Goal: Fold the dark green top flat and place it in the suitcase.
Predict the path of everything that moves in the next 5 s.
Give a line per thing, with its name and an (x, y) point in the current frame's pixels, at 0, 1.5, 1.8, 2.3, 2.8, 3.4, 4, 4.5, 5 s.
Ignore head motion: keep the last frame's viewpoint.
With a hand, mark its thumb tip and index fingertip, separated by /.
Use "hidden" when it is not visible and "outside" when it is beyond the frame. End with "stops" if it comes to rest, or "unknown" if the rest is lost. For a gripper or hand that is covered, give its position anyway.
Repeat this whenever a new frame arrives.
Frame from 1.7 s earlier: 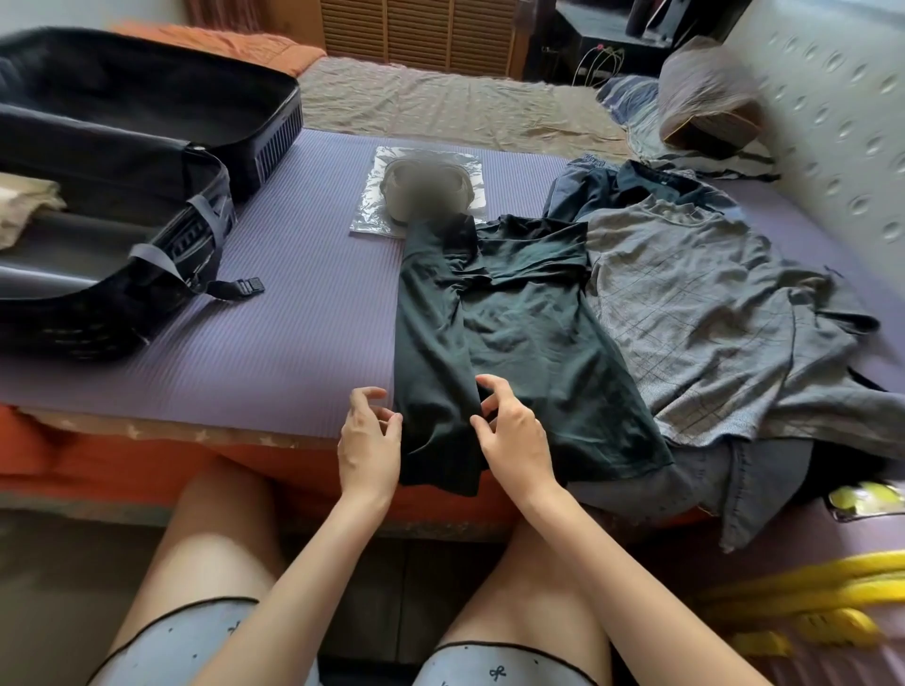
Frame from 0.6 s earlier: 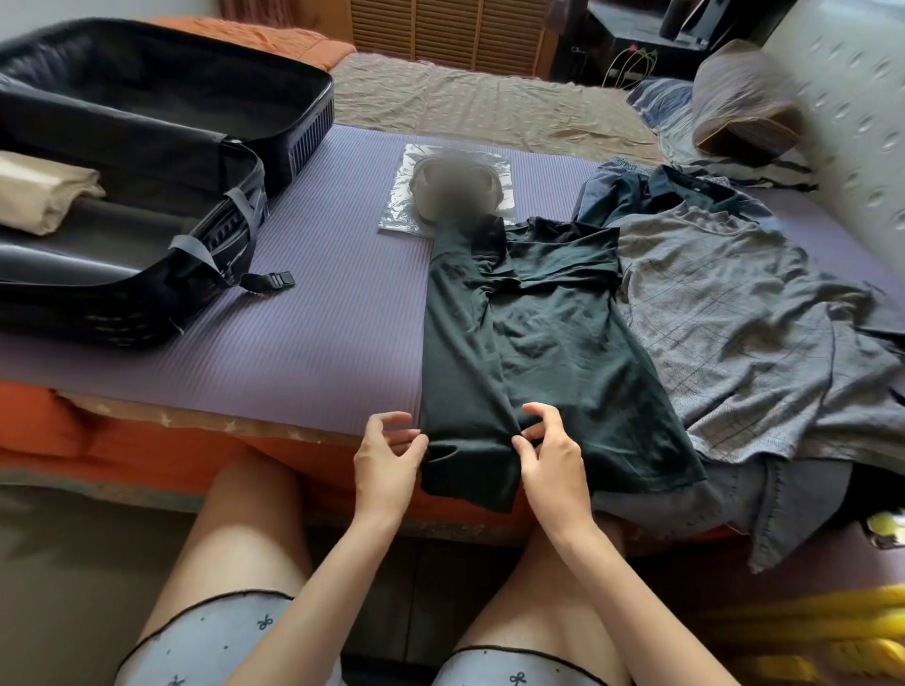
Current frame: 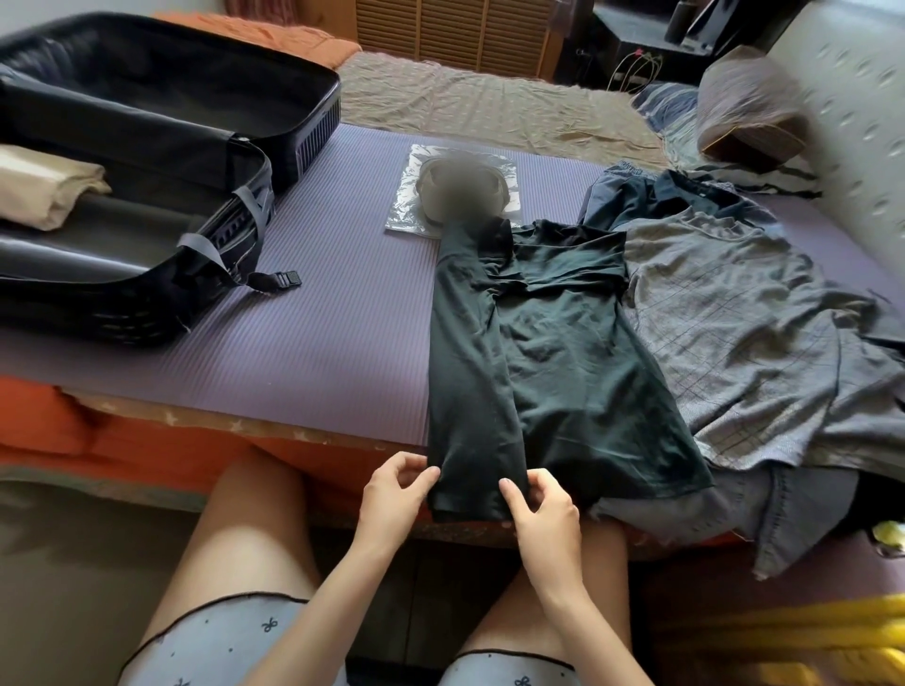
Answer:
dark green top: (546, 356) (550, 352) (545, 350) (543, 343) (539, 346) (542, 344) (531, 343) (528, 336) (513, 333)
left hand: (436, 465)/(432, 462) (470, 379)/(462, 338) (470, 384)/(462, 343) (473, 341)/(470, 306) (510, 324)/(500, 299) (535, 264)/(521, 229) (653, 332)/(608, 321) (627, 311)/(615, 318) (567, 297)/(564, 305)
right hand: (502, 480)/(509, 486) (480, 317)/(503, 321) (494, 309)/(503, 315) (497, 339)/(500, 333) (578, 306)/(582, 295) (628, 320)/(640, 329) (653, 264)/(655, 271) (610, 251)/(615, 258) (585, 217)/(588, 219)

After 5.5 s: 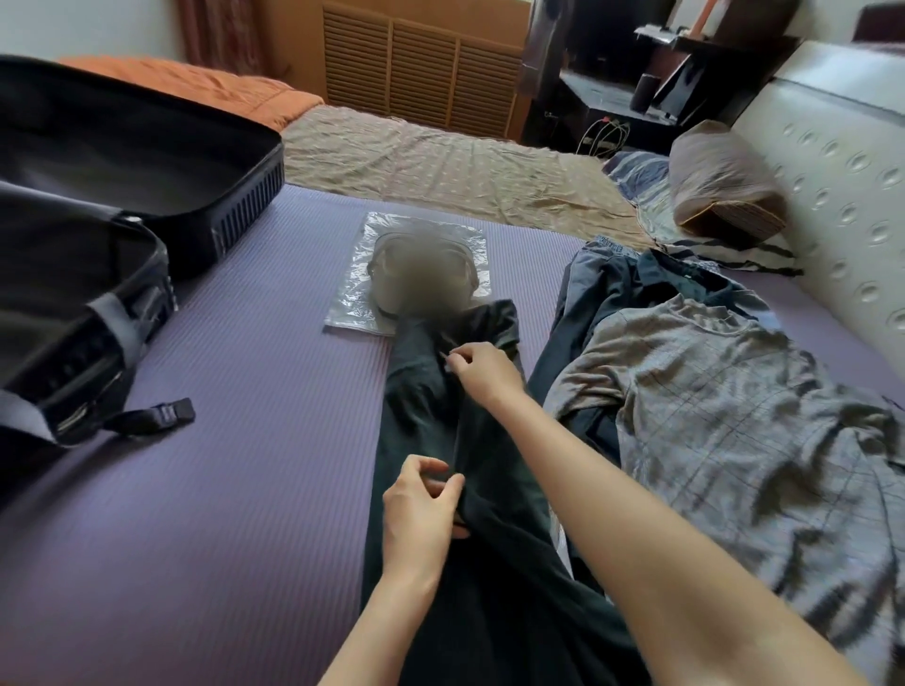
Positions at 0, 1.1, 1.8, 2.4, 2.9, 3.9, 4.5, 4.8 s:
dark green top: (460, 474) (464, 510) (467, 515) (466, 521) (464, 523) (471, 513) (468, 491) (469, 488)
left hand: (460, 472)/(449, 464) (466, 535)/(450, 525) (456, 676)/(428, 625) outside/(421, 685) outside (446, 524)/(424, 494) (450, 471)/(423, 450) (454, 439)/(428, 421)
right hand: (451, 353)/(448, 355) outside/(496, 683) outside outside outside (553, 557)/(561, 548) (547, 507)/(555, 495) (542, 478)/(548, 471)

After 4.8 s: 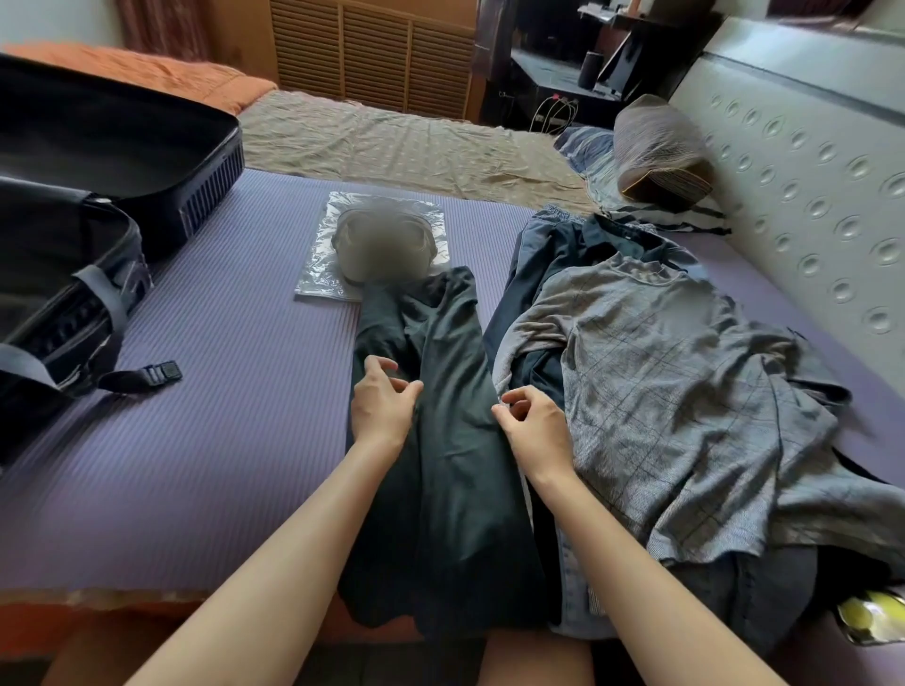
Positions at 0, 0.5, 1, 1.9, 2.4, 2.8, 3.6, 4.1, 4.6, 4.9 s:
dark green top: (434, 421) (430, 415) (427, 421) (426, 457) (428, 474) (421, 453) (418, 396) (392, 415) (382, 431) (384, 429)
left hand: (418, 379)/(394, 366) (415, 332)/(390, 318) (391, 360)/(376, 337) (379, 638)/(343, 601) (370, 669)/(324, 596) (369, 534)/(326, 486) (367, 491)/(329, 452) (280, 490)/(262, 428) (273, 501)/(261, 455) (279, 491)/(275, 441)
right hand: (495, 405)/(501, 401) (475, 372)/(483, 356) (488, 432)/(489, 410) (509, 602)/(531, 582) (525, 624)/(545, 577) (524, 517)/(543, 479) (500, 481)/(517, 456) (478, 511)/(487, 504) (429, 587)/(437, 510) (440, 596)/(434, 523)

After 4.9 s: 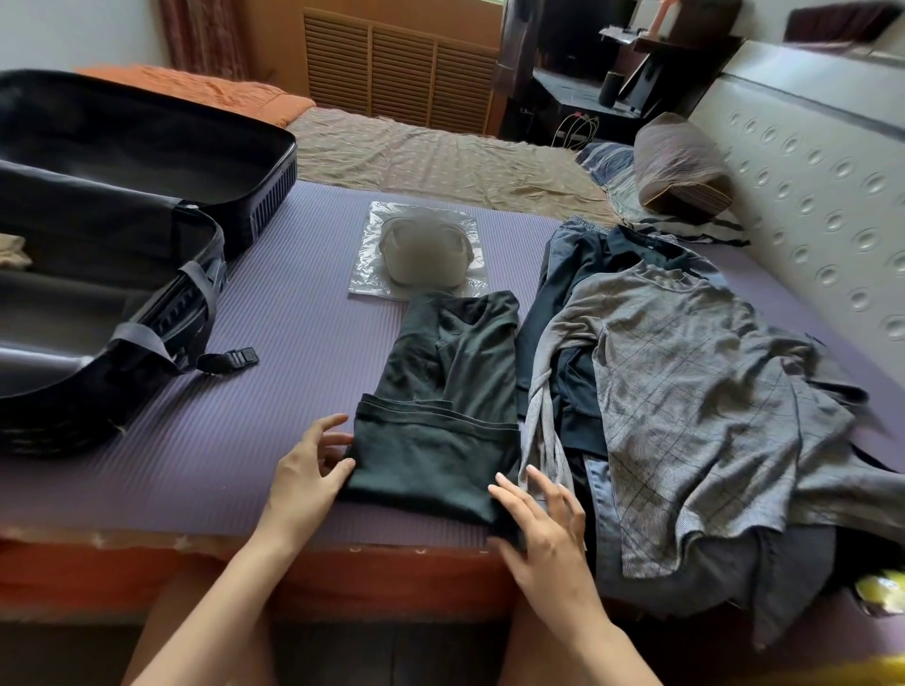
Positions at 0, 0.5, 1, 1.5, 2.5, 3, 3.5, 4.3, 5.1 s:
dark green top: (443, 407) (442, 405) (441, 400) (442, 406) (456, 360) (458, 359) (422, 416) (419, 440) (440, 365)
left hand: (353, 458)/(348, 415) (373, 396)/(364, 375) (390, 424)/(381, 384) (370, 496)/(374, 474) (400, 329)/(400, 330) (405, 355)/(379, 327) (342, 429)/(323, 380) (346, 517)/(358, 441) (394, 308)/(380, 317)
right hand: (490, 557)/(486, 492) (502, 431)/(505, 403) (491, 469)/(496, 434) (504, 504)/(504, 490) (540, 362)/(536, 366) (504, 389)/(527, 358) (489, 460)/(504, 411) (469, 538)/(475, 468) (521, 329)/(514, 344)

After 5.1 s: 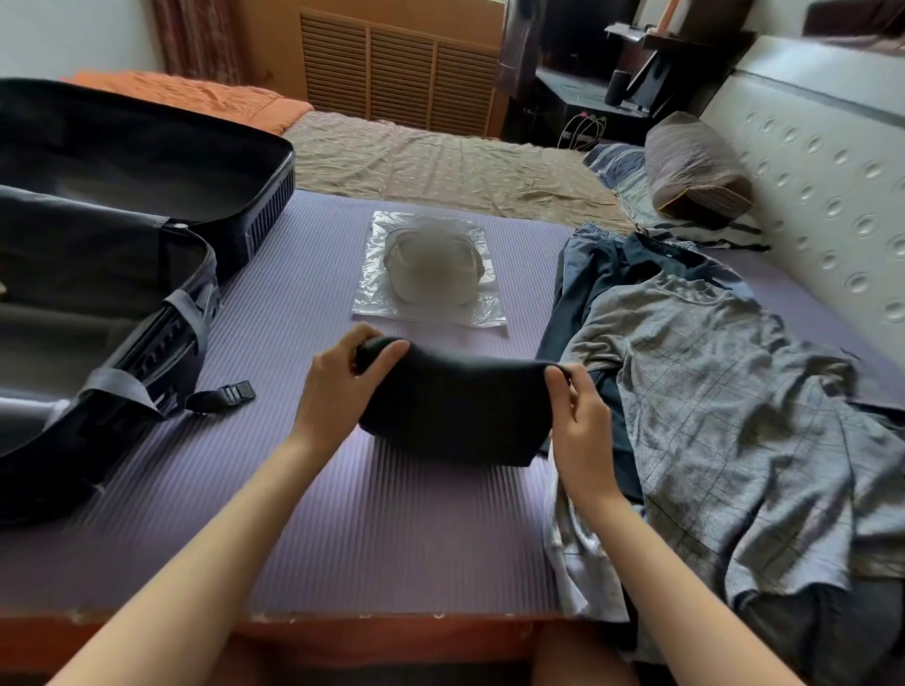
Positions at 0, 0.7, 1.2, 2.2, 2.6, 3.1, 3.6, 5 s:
dark green top: (458, 406) (447, 405) (451, 407) (445, 420) (393, 417) outside outside outside
left hand: (406, 345)/(390, 355) (399, 373)/(367, 341) (421, 372)/(414, 338) (413, 401)/(375, 377) (355, 410)/(328, 366) outside outside outside
right hand: (550, 366)/(540, 381) (512, 388)/(535, 359) (492, 391)/(515, 357) (476, 432)/(489, 404) (442, 432)/(455, 390) (78, 311)/(106, 258) outside outside

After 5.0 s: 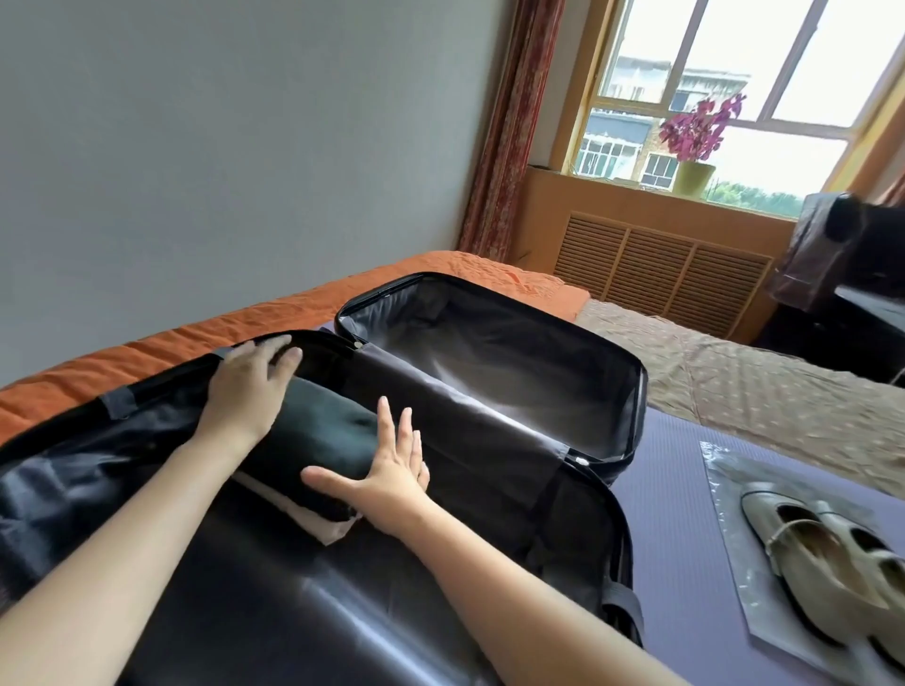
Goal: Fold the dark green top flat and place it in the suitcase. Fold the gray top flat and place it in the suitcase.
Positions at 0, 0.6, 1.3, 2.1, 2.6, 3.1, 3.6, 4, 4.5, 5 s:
dark green top: (314, 441) (338, 428) (338, 428) (338, 428) (338, 428) (338, 428) (338, 428) (338, 428) (338, 428) hidden
left hand: (296, 349)/(286, 334) (615, 527)/(610, 506) outside outside outside outside outside outside outside outside/(715, 670)
right hand: (303, 472)/(383, 395) (702, 611)/(711, 526) outside outside outside outside outside outside outside outside

